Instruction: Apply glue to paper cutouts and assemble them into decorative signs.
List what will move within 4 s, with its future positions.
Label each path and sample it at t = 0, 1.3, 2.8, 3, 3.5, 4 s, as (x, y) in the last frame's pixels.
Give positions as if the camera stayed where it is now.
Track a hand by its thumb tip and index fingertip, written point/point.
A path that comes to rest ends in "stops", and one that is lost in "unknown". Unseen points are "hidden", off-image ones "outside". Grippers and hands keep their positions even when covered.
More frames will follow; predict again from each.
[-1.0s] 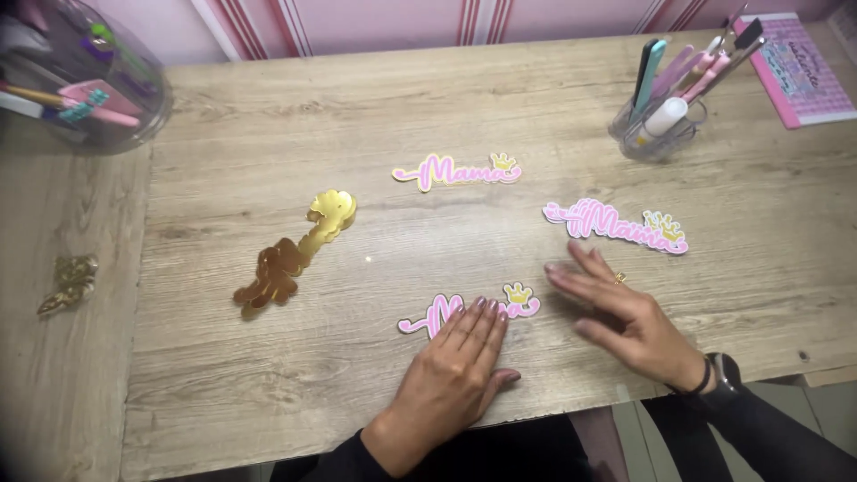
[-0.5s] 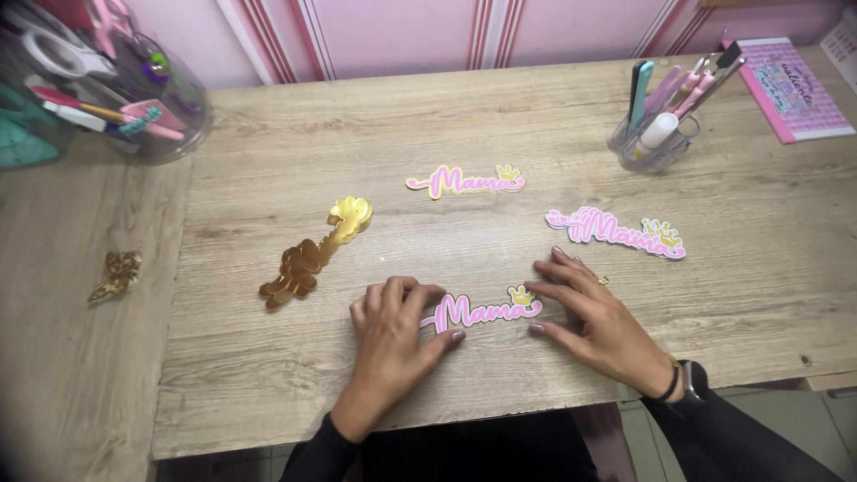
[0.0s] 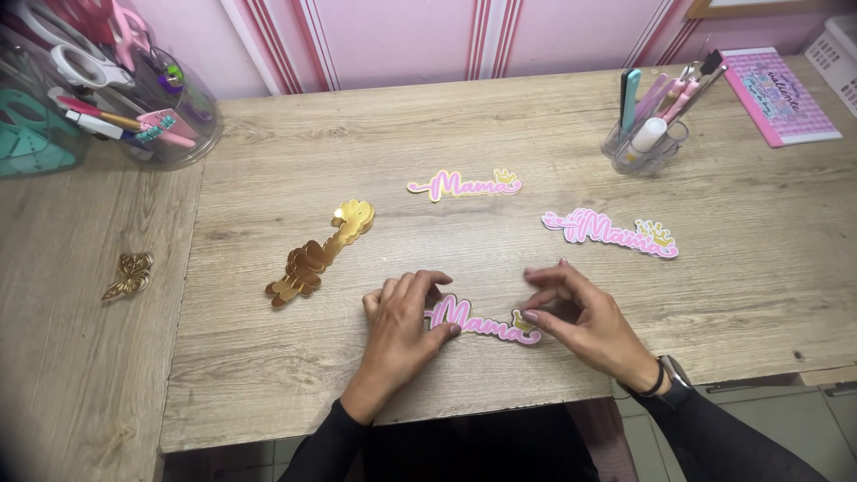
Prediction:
pink Mama sign with gold backing: (479, 323) (462, 182) (472, 175) stops
gold foil backing cutout: (323, 250) (323, 250) (351, 207) (351, 204) (471, 273) (413, 284)
pink Mama paper cutout with crown: (615, 233) (615, 233) (606, 221) (605, 219) (618, 209) (500, 250)
left hand: (457, 334)/(447, 285) (413, 189)/(383, 160) (358, 223)/(345, 197) (352, 218)/(341, 192) (496, 274)/(504, 249) (503, 268)/(516, 262)
right hand: (523, 321)/(524, 282) (517, 173)/(523, 144) (602, 227)/(605, 204) (605, 226)/(608, 205) (607, 196)/(609, 192) (497, 227)/(478, 214)

